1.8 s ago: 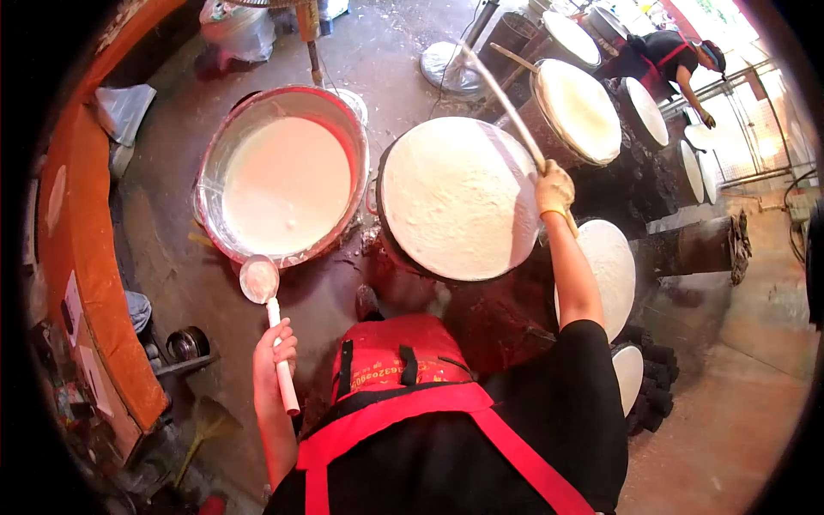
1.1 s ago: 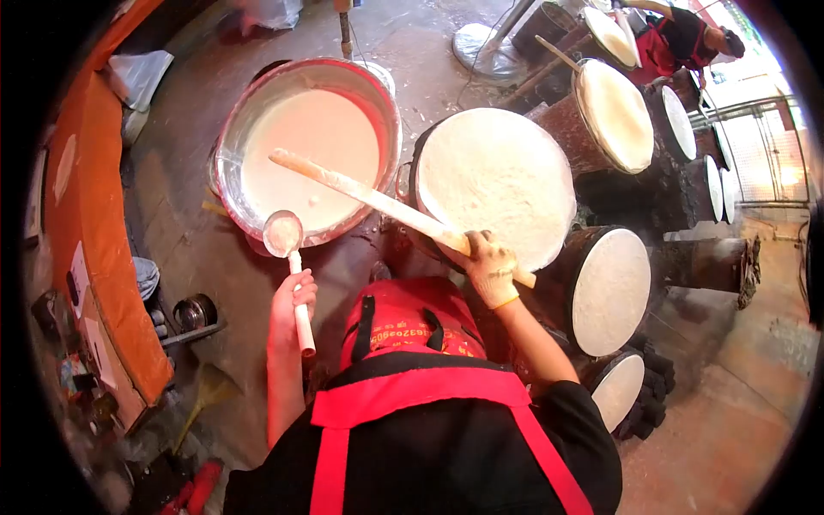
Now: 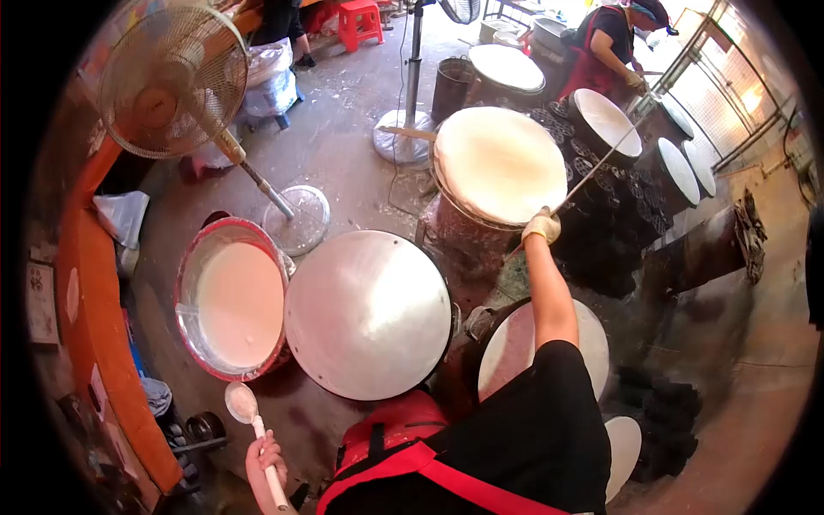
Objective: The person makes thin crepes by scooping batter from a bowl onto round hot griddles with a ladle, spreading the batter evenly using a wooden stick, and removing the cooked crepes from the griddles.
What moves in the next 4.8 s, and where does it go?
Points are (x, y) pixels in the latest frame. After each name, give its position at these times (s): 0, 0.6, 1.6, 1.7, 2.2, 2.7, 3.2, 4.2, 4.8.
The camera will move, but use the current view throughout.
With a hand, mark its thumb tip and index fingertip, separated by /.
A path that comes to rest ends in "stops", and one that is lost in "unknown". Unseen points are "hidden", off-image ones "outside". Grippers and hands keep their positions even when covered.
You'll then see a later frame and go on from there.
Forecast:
metal ladle with white handle: (257, 429) (312, 458) outside outside (302, 499) (237, 465) (216, 446) (240, 448) (335, 483)
long flat wooden stick: (586, 178) (288, 484) outside outside (304, 510) (247, 482) (231, 462) (238, 464) (329, 487)
dark greasy wiping cloth: hidden hidden hidden outside (491, 507) (423, 256) (283, 351) (308, 308) outside
left hand: (258, 438)/(267, 432) (312, 469)/(321, 469) outside outside (301, 503)/(313, 501) (243, 472)/(249, 465) (221, 454)/(228, 446) (244, 461)/(250, 454) (329, 482)/(339, 484)
right hand: (546, 206)/(547, 211) (326, 496)/(328, 482) outside outside outside/(489, 509) (416, 258)/(422, 249) (294, 361)/(286, 363) (318, 318)/(306, 304) outside

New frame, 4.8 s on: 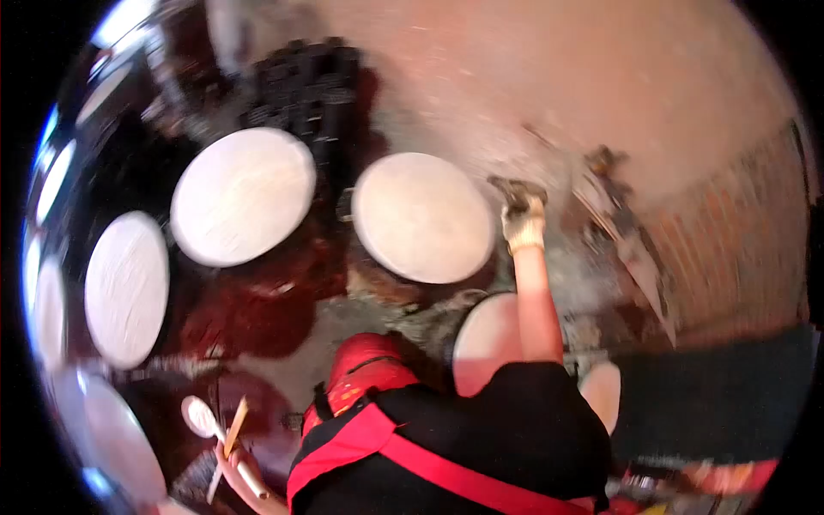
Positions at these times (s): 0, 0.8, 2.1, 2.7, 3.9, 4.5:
metal ladle with white handle: (219, 440) (211, 420) (248, 449) outside hidden hidden
long flat wooden stick: (228, 448) (227, 429) (258, 451) (159, 488) hidden hidden
dark greasy wiping cloth: (518, 193) (280, 298) hidden hidden hidden hidden
left hand: (216, 445)/(224, 436) (216, 423)/(219, 414) (247, 446)/(250, 439) outside unknown
right hand: (530, 193)/(523, 189) (270, 289)/(268, 294) (240, 373)/(231, 380) (175, 466)/(163, 469) (146, 485)/(125, 492) (117, 468)/(106, 462)

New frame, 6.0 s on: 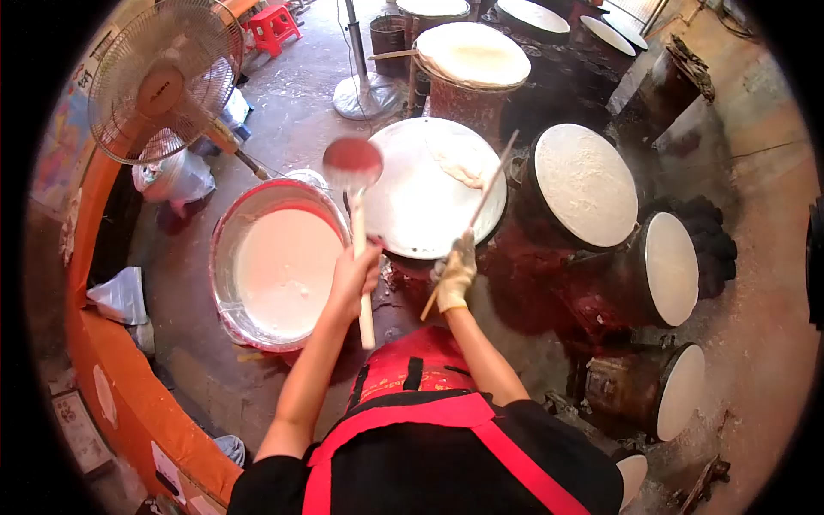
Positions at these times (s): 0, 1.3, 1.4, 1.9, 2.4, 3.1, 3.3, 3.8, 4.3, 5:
metal ladle with white handle: (357, 219) (308, 335) (317, 337) (346, 343) (377, 368) (349, 331) (317, 352) (275, 406) (285, 380) (352, 358)
long flat wooden stick: (471, 224) (433, 213) (432, 206) (438, 196) (450, 184) (470, 256) (490, 270) (358, 229) (377, 279) (463, 243)
left hand: (380, 250)/(375, 253) (334, 346)/(333, 339) (343, 347)/(342, 339) (376, 349)/(372, 339) (408, 370)/(401, 361) (373, 349)/(372, 337) (339, 368)/(339, 356) (297, 417)/(297, 406) (311, 400)/(313, 389) (382, 379)/(380, 370)
right hand: (464, 241)/(463, 234) (452, 237)/(447, 224) (472, 245)/(466, 234) (493, 221)/(482, 214) (498, 187)/(484, 186) (522, 299)/(514, 286) (494, 314)/(474, 301) (344, 255)/(356, 241) (383, 271)/(372, 280) (484, 279)/(479, 269)

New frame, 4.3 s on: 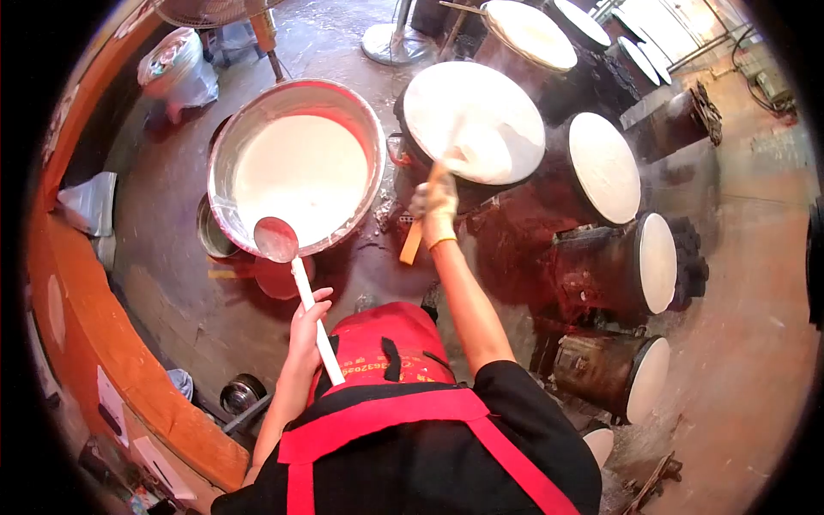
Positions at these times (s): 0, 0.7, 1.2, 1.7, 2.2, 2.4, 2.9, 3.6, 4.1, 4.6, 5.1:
metal ladle with white handle: (299, 277) (396, 254) (436, 229) (448, 220) (450, 167) (466, 167) (418, 179) (617, 244) (685, 225) (682, 225) (677, 216)
long flat wooden stick: (435, 180) (510, 176) (546, 177) (507, 156) (532, 184) (488, 178) (467, 212) (638, 231) (691, 272) (697, 267) (710, 242)
thin round crepe: (657, 263) (657, 263) (657, 263) (657, 263) (657, 263) (657, 263) (657, 263) (657, 263) (657, 263) (655, 265) (676, 258)
left hand: (326, 305)/(329, 293) (424, 284)/(421, 275) (452, 250)/(449, 258) (458, 241)/(453, 246) (455, 178)/(452, 181) (479, 184)/(478, 183) (425, 193)/(421, 196) (614, 248)/(613, 254) (687, 241)/(681, 240) (683, 229)/(680, 234) (678, 220)/(677, 227)
right hand: (445, 174)/(428, 181) (524, 212)/(517, 204) (538, 189)/(539, 177) (512, 195)/(514, 183) (524, 226)/(528, 212) (492, 219)/(493, 204) (478, 252)/(481, 233) (630, 272)/(629, 276) (684, 294)/(684, 293) (683, 288)/(680, 292) (703, 273)/(703, 276)

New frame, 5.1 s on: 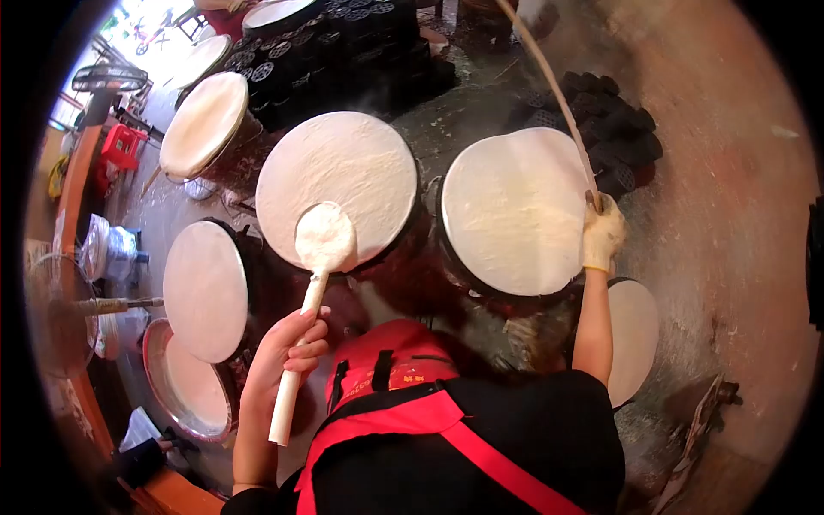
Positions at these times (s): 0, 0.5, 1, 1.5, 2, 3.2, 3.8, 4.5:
metal ladle with white handle: (313, 294) (168, 318) (152, 340) (139, 303) (156, 352) (569, 237) (483, 217) (359, 281)
long flat wooden stick: (573, 126) (289, 55) (138, 102) (172, 192) (199, 191) (577, 292) (553, 263) (531, 244)
thin round crepe: (515, 212) (386, 168) (235, 45) (203, 121) stops
left hand: (306, 312)/(323, 313) (174, 334)/(176, 334) (158, 347)/(160, 350) (140, 317)/(147, 311) (165, 373)/(167, 367) (569, 242)/(564, 232) (482, 232)/(475, 243) (377, 306)/(374, 305)
right hand: (591, 196)/(597, 196) (376, 75)/(386, 54) (162, 57)/(163, 53) (186, 166)/(185, 163) (243, 243)/(247, 235) (553, 323)/(570, 310) (535, 275)/(532, 275) (523, 267)/(527, 253)

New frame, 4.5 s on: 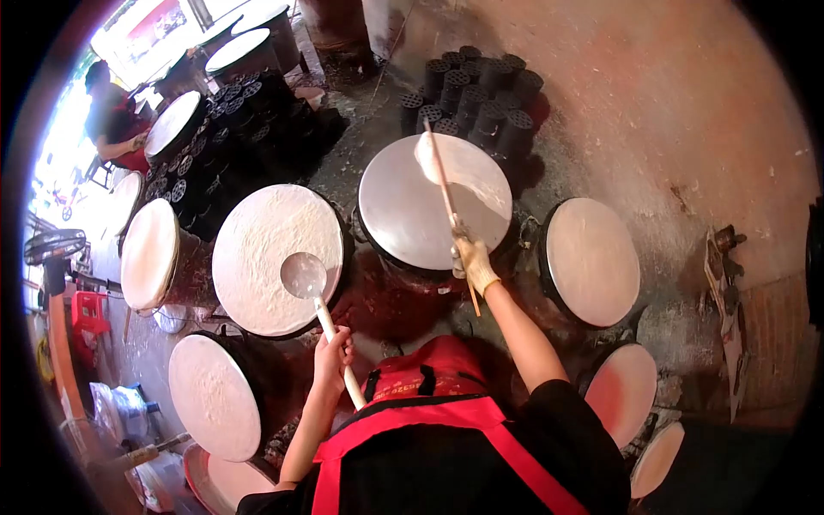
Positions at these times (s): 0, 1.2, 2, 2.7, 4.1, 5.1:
metal ladle with white handle: (322, 315) (400, 361) (363, 334) (288, 400) (398, 358) (339, 306)
long flat wooden stick: (452, 215) (477, 198) (492, 296) (386, 270) (512, 223) (478, 243)
left hand: (346, 330)/(344, 330) (428, 365)/(424, 364) (379, 360)/(380, 357) (307, 424)/(305, 411) (417, 383)/(416, 381) (344, 325)/(339, 330)
right hand: (455, 237)/(454, 225) (524, 203)/(510, 204) (536, 341)/(524, 331) (378, 291)/(383, 282) (516, 237)/(511, 229) (460, 277)/(468, 262)

